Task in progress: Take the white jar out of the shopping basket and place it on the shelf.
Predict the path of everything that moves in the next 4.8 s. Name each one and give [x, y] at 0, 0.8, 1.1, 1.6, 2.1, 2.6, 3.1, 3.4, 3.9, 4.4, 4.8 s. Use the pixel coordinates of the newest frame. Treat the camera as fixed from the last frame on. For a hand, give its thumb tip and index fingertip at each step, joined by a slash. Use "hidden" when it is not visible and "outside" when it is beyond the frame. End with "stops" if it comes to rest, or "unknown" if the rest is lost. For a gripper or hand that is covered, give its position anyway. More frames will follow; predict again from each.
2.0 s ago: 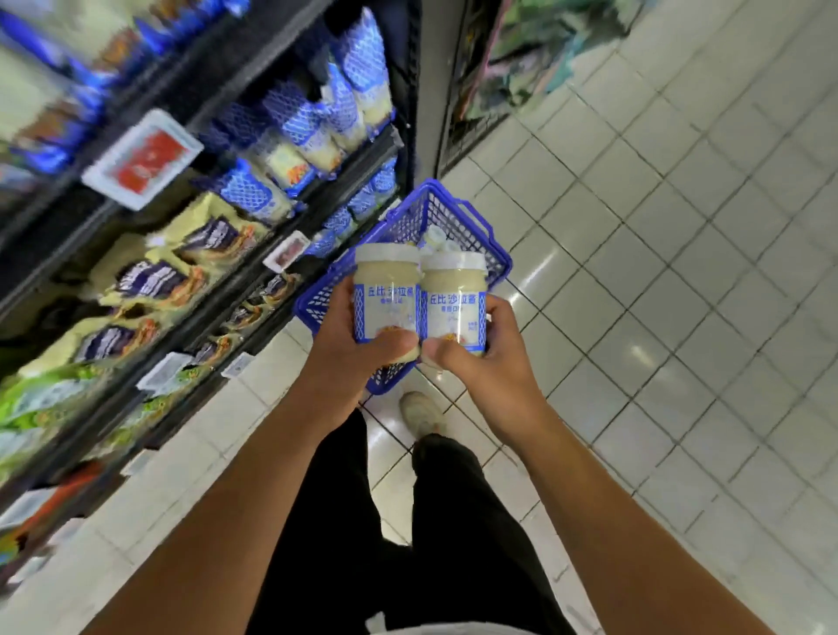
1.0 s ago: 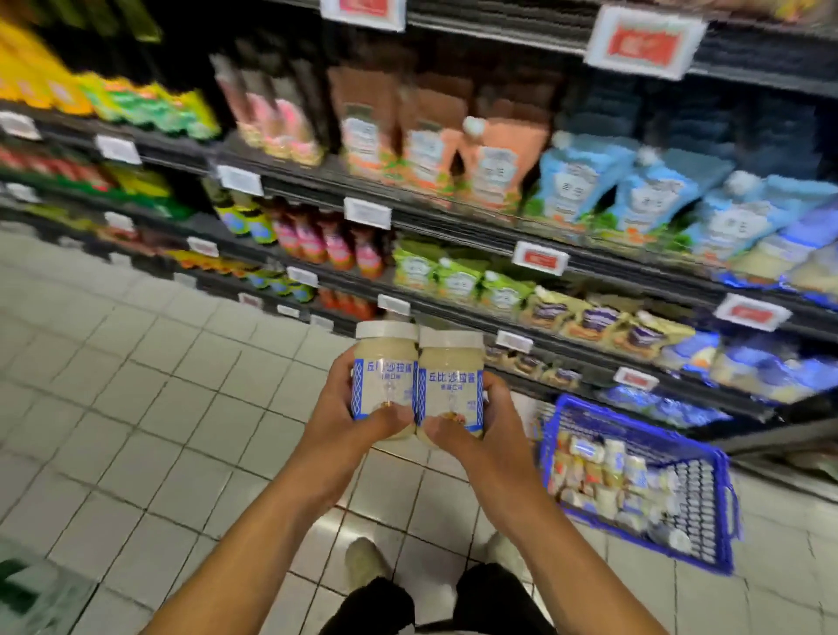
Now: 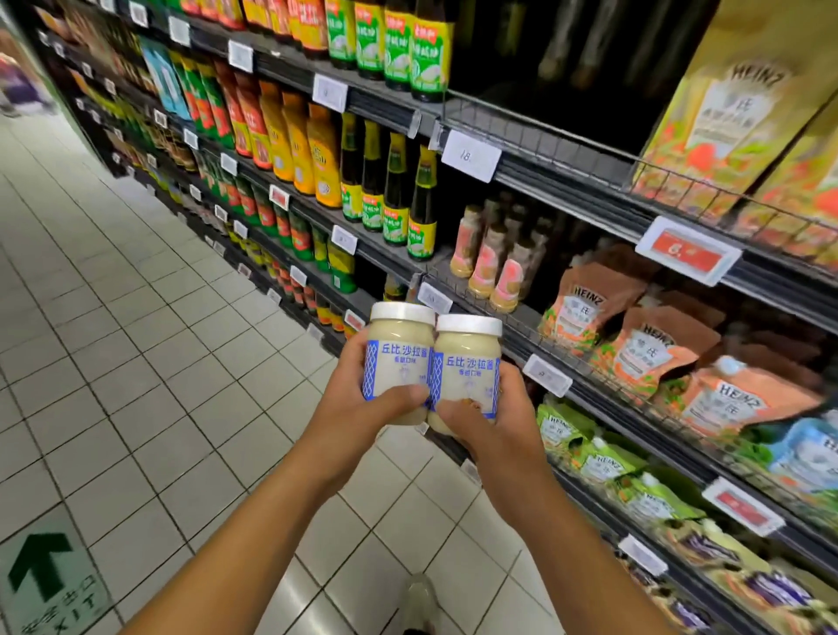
white mayonnaise jar with blue label: [398, 361] [417, 140] [400, 14] outside outside outside outside outside outside outside outside
white mayonnaise jar with blue label: [465, 374] [505, 166] [493, 38] outside outside outside outside outside outside outside outside
left hand: [426, 396]/[402, 332] [433, 133]/[422, 111] [405, 1]/outside outside outside outside outside outside outside outside outside
right hand: [439, 415]/[453, 366] [483, 164]/[497, 152] [466, 39]/[487, 29] outside outside outside outside outside outside outside outside

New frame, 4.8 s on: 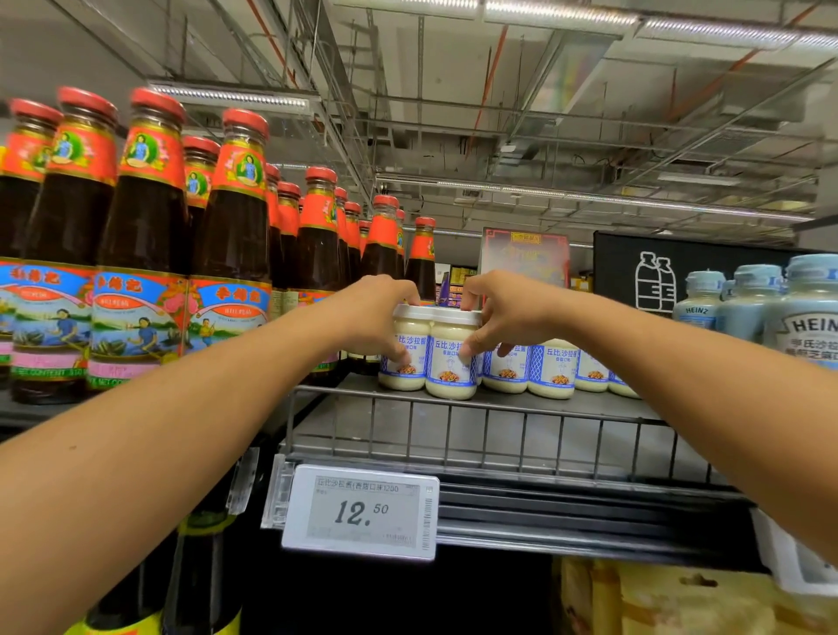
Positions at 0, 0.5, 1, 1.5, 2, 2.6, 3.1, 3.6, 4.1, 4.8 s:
left hand: [408, 363]/[418, 302] [412, 348]/[411, 284] [443, 297]/[442, 271] outside unknown
right hand: [462, 359]/[465, 316] [460, 344]/[469, 300] [564, 293]/[570, 292] outside unknown

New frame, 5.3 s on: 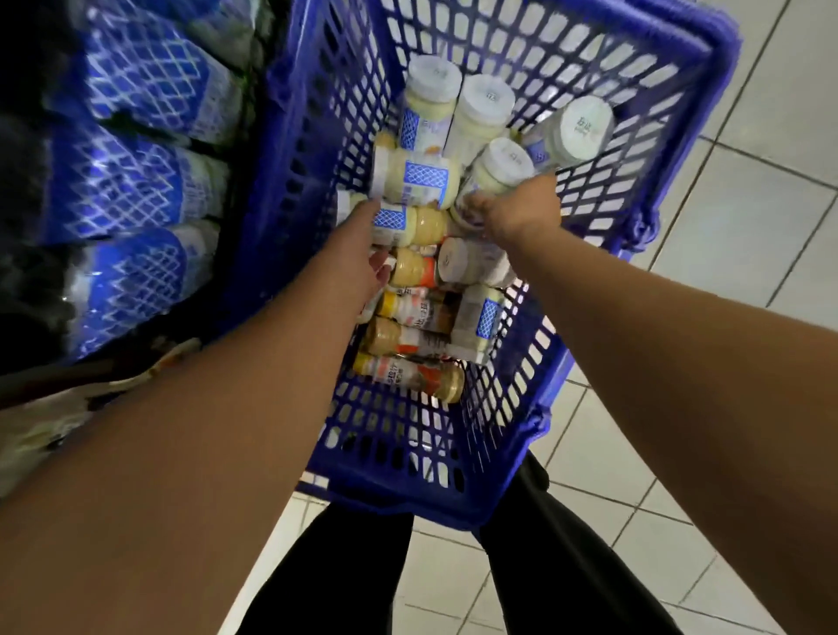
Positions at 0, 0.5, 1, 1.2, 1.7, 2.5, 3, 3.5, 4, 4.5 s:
white mayonnaise jar with blue label: [380, 220] [376, 220] [399, 270] [400, 322] hidden hidden hidden hidden hidden hidden
white mayonnaise jar with blue label: [491, 181] [491, 185] [513, 275] [559, 348] hidden hidden hidden hidden hidden hidden
left hand: [387, 202]/[386, 224] [392, 199]/[380, 221] [406, 278]/[409, 242] [424, 299]/[440, 275] unknown
right hand: [459, 193]/[511, 185] [462, 190]/[512, 181] [477, 282]/[519, 242] [517, 348]/[532, 295] unknown

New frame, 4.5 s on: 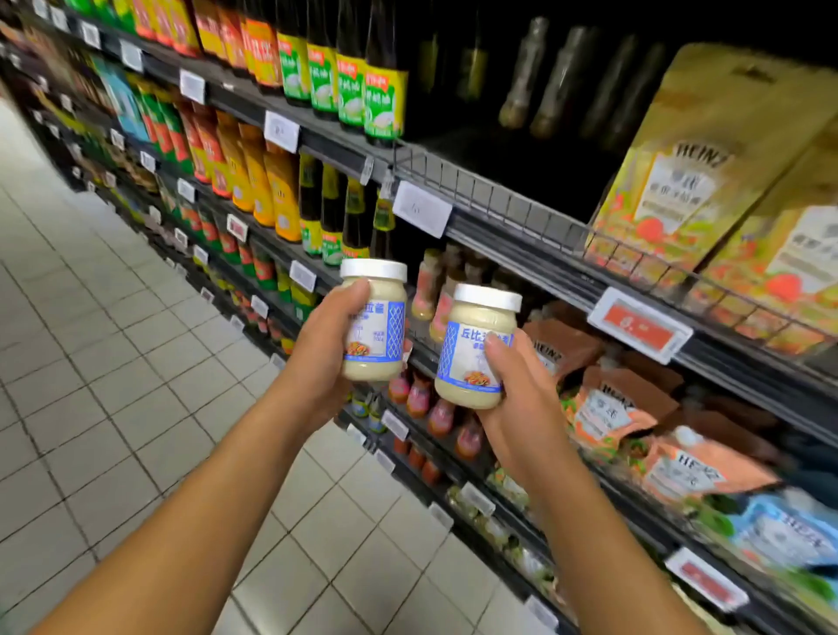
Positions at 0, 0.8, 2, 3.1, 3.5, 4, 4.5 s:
white mayonnaise jar with blue label: [372, 319] outside outside outside outside outside outside
white mayonnaise jar with blue label: [477, 346] outside outside outside outside outside outside
left hand: [369, 286]/[393, 300] outside outside outside outside outside outside
right hand: [476, 342]/[462, 332] outside outside outside outside outside outside

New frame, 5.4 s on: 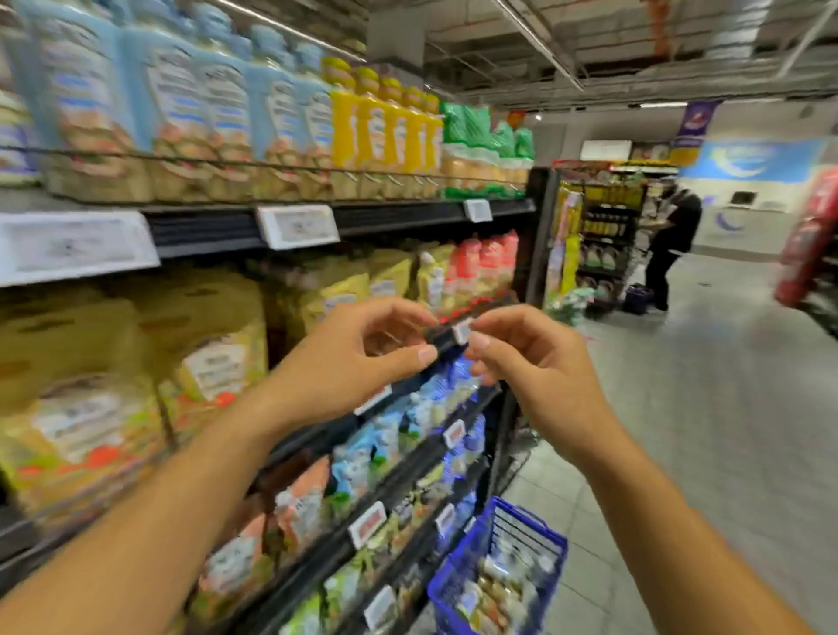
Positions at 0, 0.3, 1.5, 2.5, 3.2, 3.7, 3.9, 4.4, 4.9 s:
white mayonnaise jar with blue label: [467, 601] [467, 601] [467, 601] [467, 601] [467, 601] [465, 608] [468, 605] [494, 567] [512, 516]
white mayonnaise jar with blue label: hidden hidden [513, 606] [513, 606] [513, 606] [509, 609] [504, 596] [521, 573] [540, 518]
left hand: [440, 354]/[437, 330] [525, 435]/[531, 414] [537, 434]/[542, 424] [498, 514]/[499, 510] [474, 608]/[462, 598] [475, 613]/[459, 603] [477, 608]/[463, 599] [503, 568]/[500, 570] [517, 518]/[516, 515]
right hand: [471, 335]/[467, 327] [564, 427]/[570, 421] [564, 444]/[564, 442] [548, 519]/[544, 518] [506, 607]/[513, 598] [500, 614]/[508, 598] [495, 602]/[502, 592] [519, 562]/[519, 569] [536, 512]/[532, 516]

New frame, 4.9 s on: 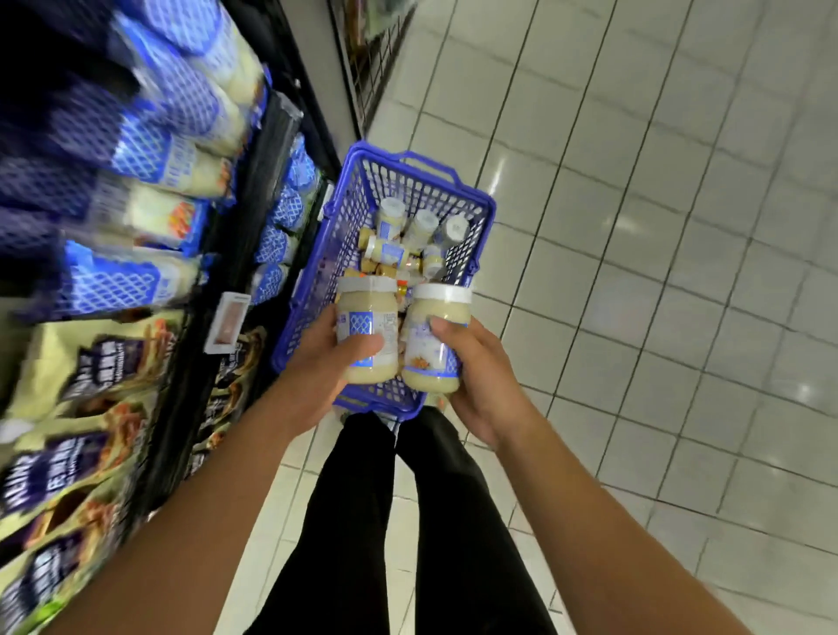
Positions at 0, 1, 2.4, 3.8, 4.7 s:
white mayonnaise jar with blue label: [368, 329] outside hidden hidden hidden
left hand: [378, 346]/[379, 313] outside unknown

